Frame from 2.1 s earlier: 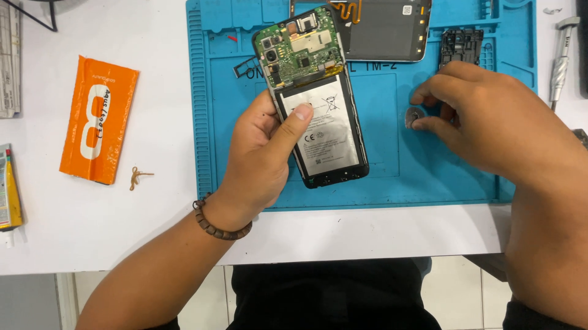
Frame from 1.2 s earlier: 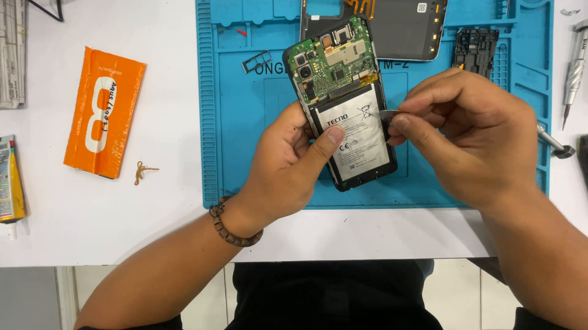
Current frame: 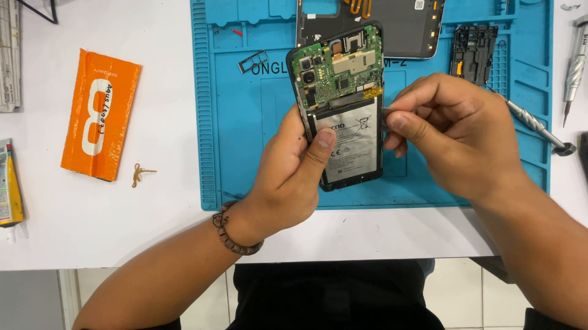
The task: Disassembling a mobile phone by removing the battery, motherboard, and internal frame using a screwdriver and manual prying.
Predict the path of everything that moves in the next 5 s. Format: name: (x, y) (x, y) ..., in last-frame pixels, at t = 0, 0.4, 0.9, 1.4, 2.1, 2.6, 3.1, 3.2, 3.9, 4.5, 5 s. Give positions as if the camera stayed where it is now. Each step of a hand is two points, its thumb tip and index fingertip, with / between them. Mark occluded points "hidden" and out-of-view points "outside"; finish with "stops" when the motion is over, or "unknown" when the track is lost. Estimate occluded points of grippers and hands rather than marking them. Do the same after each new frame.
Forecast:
opened phone chassis with green motherboard: (339, 106) (335, 108) (328, 111) (322, 119) (328, 123) (347, 127) (352, 131) (353, 131) (336, 121) (325, 117) (325, 118)
silver Tecno phone battery: (349, 143) (341, 143) (333, 146) (326, 157) (332, 157) (344, 157) (348, 161) (350, 161) (338, 154) (333, 148) (335, 150)
thin metal pry pick: (387, 110) (377, 124) (371, 129) (358, 144) (378, 136) (382, 134) (385, 129) (386, 129) (391, 122) (376, 120) (374, 122)
left hand: (328, 132)/(339, 96) (305, 119)/(321, 136) (308, 113)/(329, 106) (306, 108)/(303, 132) (312, 115)/(318, 136) (330, 129)/(337, 149) (336, 140)/(336, 160) (337, 144)/(339, 161) (318, 125)/(323, 150) (308, 125)/(310, 153) (310, 127)/(307, 159)
right hand: (391, 117)/(393, 115) (377, 132)/(388, 126) (369, 137)/(380, 132) (358, 152)/(369, 144) (384, 133)/(391, 132) (397, 120)/(380, 121) (395, 123)/(379, 124) (398, 125)/(379, 124) (401, 112)/(397, 105) (383, 120)/(392, 117) (379, 122)/(390, 122)

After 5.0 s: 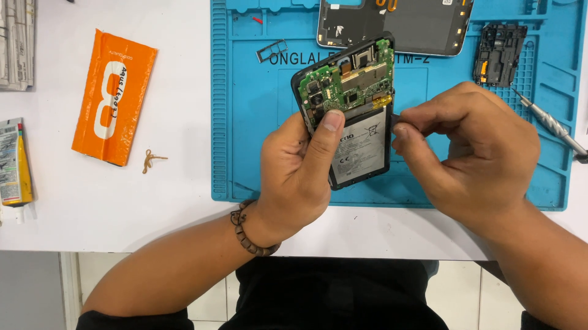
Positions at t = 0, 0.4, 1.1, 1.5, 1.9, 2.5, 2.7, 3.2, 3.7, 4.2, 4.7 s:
opened phone chassis with green motherboard: (349, 113) (349, 115) (352, 118) (373, 130) (372, 129) (382, 134) (382, 134) (337, 106) (345, 113) stops
silver Tecno phone battery: (357, 147) (359, 150) (356, 153) (371, 162) (370, 163) (382, 167) (381, 168) (350, 141) (355, 147) (352, 154) (354, 158)
thin metal pry pick: (396, 120) (394, 118) (412, 117) hidden hidden hidden hidden (397, 123) (393, 121) hidden hidden
left hand: (333, 121)/(327, 154) (333, 123)/(332, 153) (334, 123)/(347, 130) (357, 140)/(356, 158) (357, 139)/(352, 162) (367, 151)/(351, 176) (367, 150)/(350, 174) (317, 106)/(333, 120) (330, 119)/(337, 142) (324, 113)/(340, 129) (326, 112)/(345, 123)
right hand: (400, 121)/(412, 121) (397, 123)/(406, 119) (418, 111)/(423, 106) (428, 121)/(404, 123) (420, 125)/(401, 121) (428, 128)/(405, 128) (430, 130)/(408, 136) (404, 121)/(416, 114) (399, 118)/(414, 125) (393, 130)/(398, 128) (371, 159)/(397, 134)

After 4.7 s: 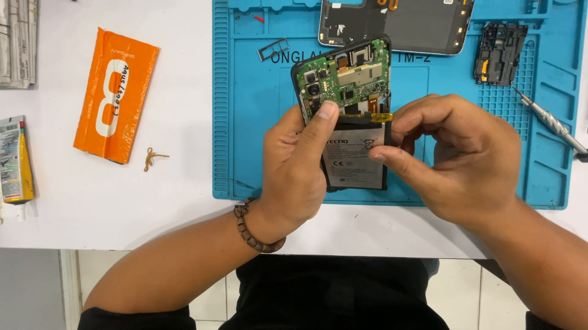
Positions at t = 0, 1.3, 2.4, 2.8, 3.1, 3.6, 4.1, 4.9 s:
opened phone chassis with green motherboard: (345, 113) (304, 78) (308, 103) (326, 104) (341, 107) (357, 134) (355, 151) (354, 158)
silver Tecno phone battery: (356, 155) (439, 91) (394, 137) (391, 140) (387, 124) stops
thin metal pry pick: hidden (497, 67) hidden hidden hidden (402, 109) stops
left hand: (328, 109)/(347, 120) (270, 42)/(303, 45) (301, 79)/(311, 22) (310, 82)/(310, 20) (323, 95)/(304, 45) (326, 102)/(343, 60) (352, 119)/(369, 119) (355, 137)/(366, 132)
right hand: (373, 156)/(398, 131) (480, 69)/(489, 48) (404, 110)/(405, 100) (397, 118)/(399, 100) (405, 103)/(407, 80) (402, 133)/(395, 146) (390, 143)/(381, 142) (387, 153)/(387, 161)

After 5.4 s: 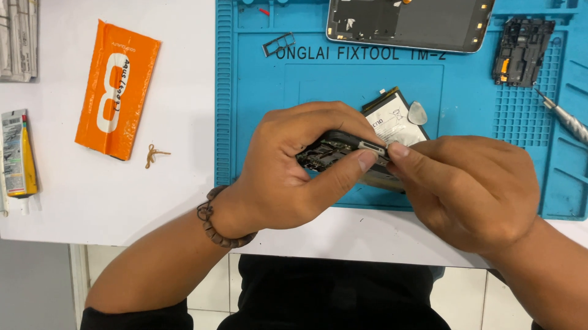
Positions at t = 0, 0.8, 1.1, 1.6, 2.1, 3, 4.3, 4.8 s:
opened phone chassis with green motherboard: (360, 161) (359, 162) (360, 163) (360, 169) (363, 169) (369, 161) (394, 170) (390, 174)
left hand: (370, 152)/(381, 146) (371, 161)/(379, 152) (377, 162)/(384, 153) (373, 168)/(375, 159) (376, 162)/(380, 156) (382, 165)/(383, 138) (366, 240)/(376, 245) (374, 223)/(352, 247)
right hand: (397, 157)/(398, 150) (413, 160)/(395, 152) (398, 161)/(395, 155) (403, 168)/(393, 161) (405, 167)/(396, 161) (399, 164)/(403, 148) (418, 200)/(407, 197) (421, 194)/(406, 196)

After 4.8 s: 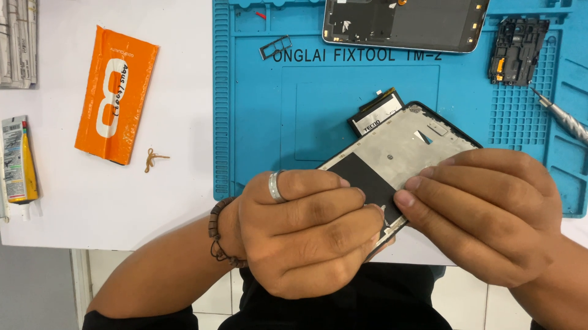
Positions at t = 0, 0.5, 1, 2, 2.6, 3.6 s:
opened phone chassis with green motherboard: (386, 174) (391, 182) (292, 61) (275, 51) (277, 56) (275, 58)
silver Tecno phone battery: (379, 117) (379, 117) (379, 117) (438, 108) (434, 114) (391, 136)
left hand: (370, 223)/(349, 247) (395, 202)/(382, 195) (256, 23)/(223, 13) (247, 21)/(218, 13) (256, 29)/(217, 12) (349, 120)/(361, 111)
right hand: (417, 193)/(403, 195) (411, 200)/(408, 173) (385, 157)/(434, 66) (479, 97)/(470, 90) (451, 109)/(446, 98) (426, 135)/(419, 121)

